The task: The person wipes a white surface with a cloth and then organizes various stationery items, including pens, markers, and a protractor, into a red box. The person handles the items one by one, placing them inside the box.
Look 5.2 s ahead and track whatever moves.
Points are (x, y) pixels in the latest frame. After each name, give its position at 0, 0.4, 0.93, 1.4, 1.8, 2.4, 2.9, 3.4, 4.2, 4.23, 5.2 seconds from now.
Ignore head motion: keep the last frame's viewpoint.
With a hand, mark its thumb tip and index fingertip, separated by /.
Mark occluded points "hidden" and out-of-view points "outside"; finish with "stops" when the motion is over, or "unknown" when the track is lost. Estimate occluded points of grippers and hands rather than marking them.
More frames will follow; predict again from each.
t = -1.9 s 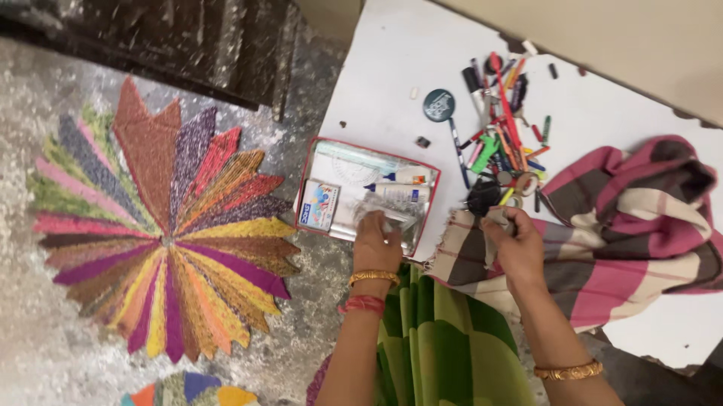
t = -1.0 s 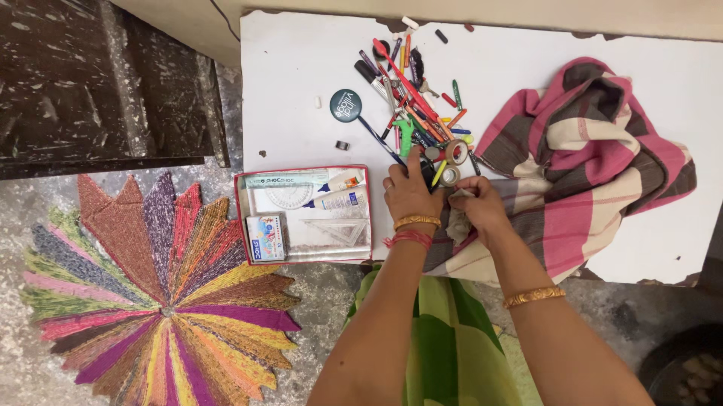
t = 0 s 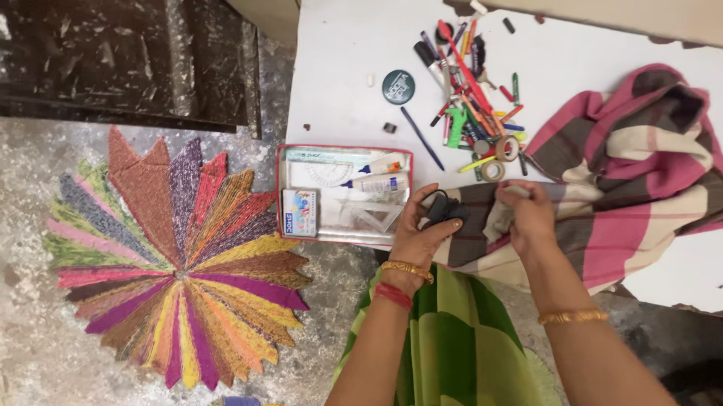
small grey wiping cloth: (500, 217) (389, 235) (421, 235) (430, 237) (429, 238) (433, 238) (460, 218) (549, 165) stops
black charger with coiled cord: (443, 211) (382, 225) (355, 229) (377, 222) (376, 226) (370, 234) stops
brown tape roll: (507, 148) (507, 148) (507, 148) (507, 148) (507, 148) (507, 148) (507, 148) (507, 148) (473, 168) (461, 174) (339, 227)
pink, brown and cream checked shawl: (621, 180) (621, 180) (621, 180) (621, 180) (621, 180) (621, 180) (621, 180) (600, 192) stops
yellow pen: (476, 165) (476, 165) (476, 165) (476, 165) (476, 165) (476, 165) (476, 165) (473, 166) (469, 169) (468, 169) (463, 173)
left hand: (455, 226)/(434, 188) (377, 220)/(374, 207) (348, 225)/(337, 214) (381, 230)/(371, 209) (381, 232)/(371, 209) (415, 212)/(407, 199) (446, 204)/(440, 197) (514, 181)/(494, 157) (488, 173)/(465, 154) (475, 175)/(452, 159) (407, 218)/(388, 213)
right hand: (498, 192)/(509, 182) (387, 235)/(376, 215) (417, 215)/(417, 205) (428, 224)/(432, 211) (426, 226)/(433, 213) (425, 222)/(434, 212) (457, 211)/(456, 197) (538, 136)/(549, 125) (532, 140)/(543, 124) stops

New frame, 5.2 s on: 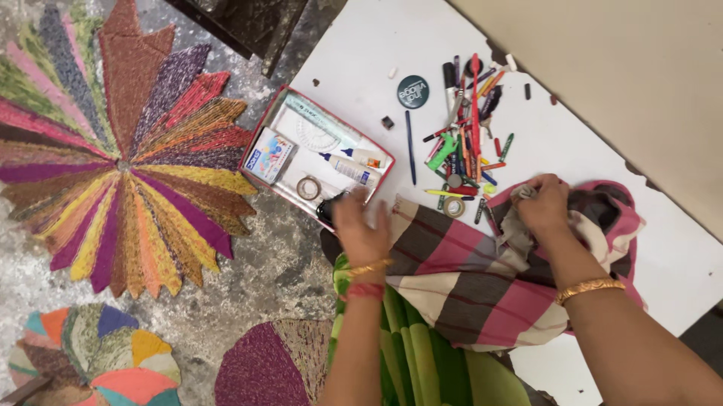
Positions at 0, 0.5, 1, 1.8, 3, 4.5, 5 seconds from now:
small grey wiping cloth: (516, 226) (519, 220) (533, 177) stops
bunch of red and blue crayons: hidden hidden hidden hidden (461, 171) (334, 190) (298, 176)
left hand: (380, 207)/(365, 194) (435, 227)/(403, 205) (442, 228)/(406, 207) (439, 228)/(406, 205) (435, 226)/(404, 204) (334, 170)/(342, 165) (288, 165)/(298, 152)
right hand: (515, 195)/(534, 186) (518, 192)/(535, 181) (533, 168)/(550, 151) (454, 173)/(479, 155) (456, 181)/(468, 167) (336, 200)/(332, 159) (305, 190)/(305, 172)

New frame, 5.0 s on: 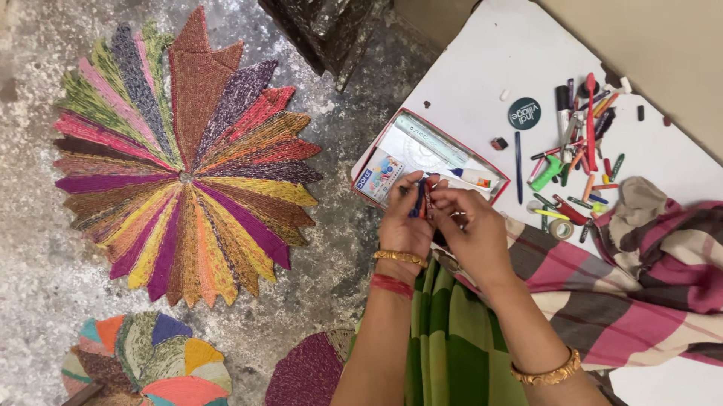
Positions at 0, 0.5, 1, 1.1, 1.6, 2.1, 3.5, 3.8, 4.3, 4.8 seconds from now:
bunch of red and blue crayons: (423, 198) (419, 184) (424, 183) (424, 182) (426, 182) (424, 184) (394, 218) (396, 214) (398, 214) (405, 196)
left hand: (411, 186)/(416, 172) (408, 178)/(410, 162) (416, 182)/(410, 156) (415, 186)/(409, 156) (409, 175)/(410, 157) (407, 169)/(416, 156) (391, 208)/(383, 196) (388, 202)/(381, 192) (392, 201)/(382, 192) (399, 195)/(392, 187)
right hand: (435, 215)/(435, 196) (436, 184)/(427, 169) (436, 175)/(424, 163) (436, 172)/(424, 161) (437, 173)/(426, 163) (437, 181)/(446, 148) (450, 200)/(443, 188) (428, 216)/(420, 189) (420, 211)/(412, 191) (409, 203)/(404, 184)

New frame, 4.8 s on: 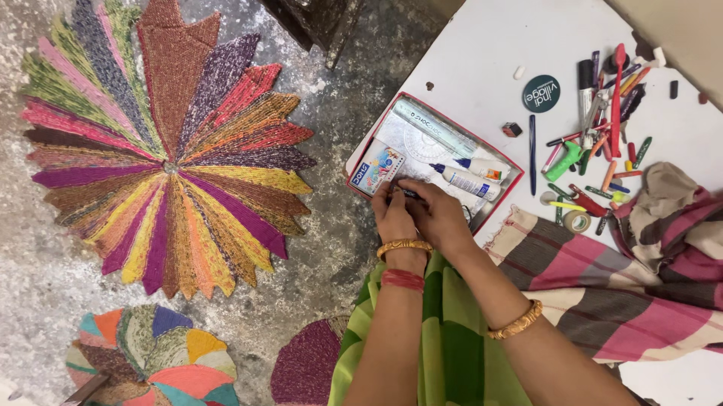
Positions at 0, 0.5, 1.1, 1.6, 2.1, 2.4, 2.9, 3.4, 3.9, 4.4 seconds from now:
bunch of red and blue crayons: (404, 194) (399, 192) (399, 198) (396, 195) (393, 194) (392, 196) (389, 189) (381, 195) (389, 195) (391, 192)
left hand: (397, 192)/(390, 182) (390, 205)/(381, 191) (395, 213)/(387, 187) (382, 208)/(380, 187) (392, 211)/(382, 191) (390, 210)/(380, 192) (398, 219)/(384, 192) (382, 220)/(371, 198) (387, 221)/(378, 197) (391, 223)/(382, 197)
right hand: (409, 203)/(404, 182) (412, 204)/(406, 183) (414, 203)/(406, 186) (412, 209)/(407, 197) (404, 204)/(404, 195) (405, 200)/(402, 190) (413, 204)/(401, 184) (404, 224)/(400, 211) (406, 214)/(407, 202) (406, 180)/(403, 170)

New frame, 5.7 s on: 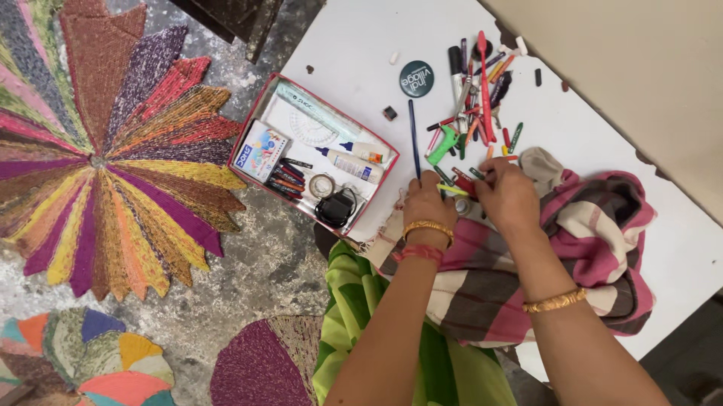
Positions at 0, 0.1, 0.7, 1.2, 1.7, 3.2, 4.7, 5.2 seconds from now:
yellow pen: (453, 189) (458, 190) (454, 185) (431, 193) (417, 203) (285, 182) (329, 172) (333, 169)
bunch of dark green crayons: (478, 174) (477, 175) (460, 179) (470, 169) (458, 172) (291, 194) (305, 169) (300, 163)
left hand: (448, 199)/(437, 180) (456, 197)/(434, 178) (459, 194)/(441, 178) (435, 191)/(426, 181) (415, 202)/(410, 187) (300, 207)/(280, 189) (287, 176)/(290, 171) (286, 189)/(291, 169)
right hand: (479, 182)/(485, 170) (481, 182)/(487, 173) (466, 187)/(470, 177) (471, 175)/(475, 169) (459, 176)/(468, 169) (301, 184)/(294, 172) (338, 183)/(341, 171) (341, 182)/(346, 171)

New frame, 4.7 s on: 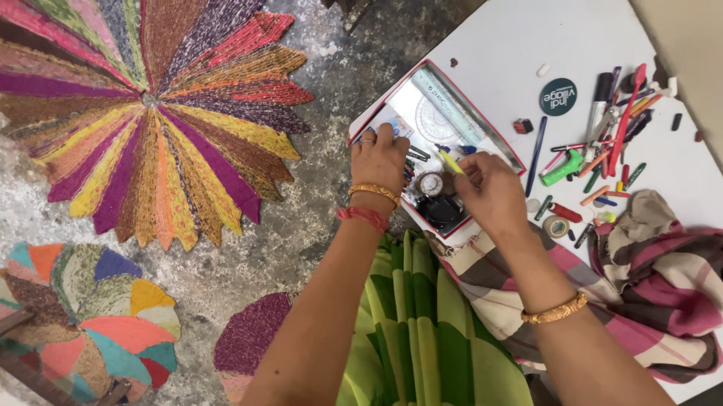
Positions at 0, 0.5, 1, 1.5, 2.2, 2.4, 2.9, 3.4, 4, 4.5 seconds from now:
yellow pen: (452, 164) (454, 161) (468, 163) (457, 186) (460, 182) (460, 182) (460, 182) (460, 182) hidden hidden
single green crayon: (543, 208) (543, 208) (543, 208) (543, 208) (543, 208) (543, 208) (547, 201) (449, 199) (402, 160) hidden
short red tube: (566, 213) (566, 213) (566, 213) (566, 213) (564, 211) (560, 211) (584, 208) (520, 197) (454, 181) (456, 163)
left hand: (396, 156)/(400, 152) (396, 170)/(408, 150) (416, 166)/(425, 150) (427, 176)/(430, 158) (517, 221)/(520, 209) (528, 215)/(527, 200) (544, 206)/(533, 200) (464, 204)/(446, 193) (405, 171)/(392, 159) (421, 165)/(424, 147)
right hand: (461, 177)/(465, 165) (463, 177)/(468, 166) (476, 180)/(480, 169) (482, 192)/(487, 179) (558, 219)/(572, 206) (554, 217)/(569, 207) (581, 219)/(592, 208) (523, 210)/(531, 196) (454, 193)/(463, 179) (457, 175)/(465, 158)

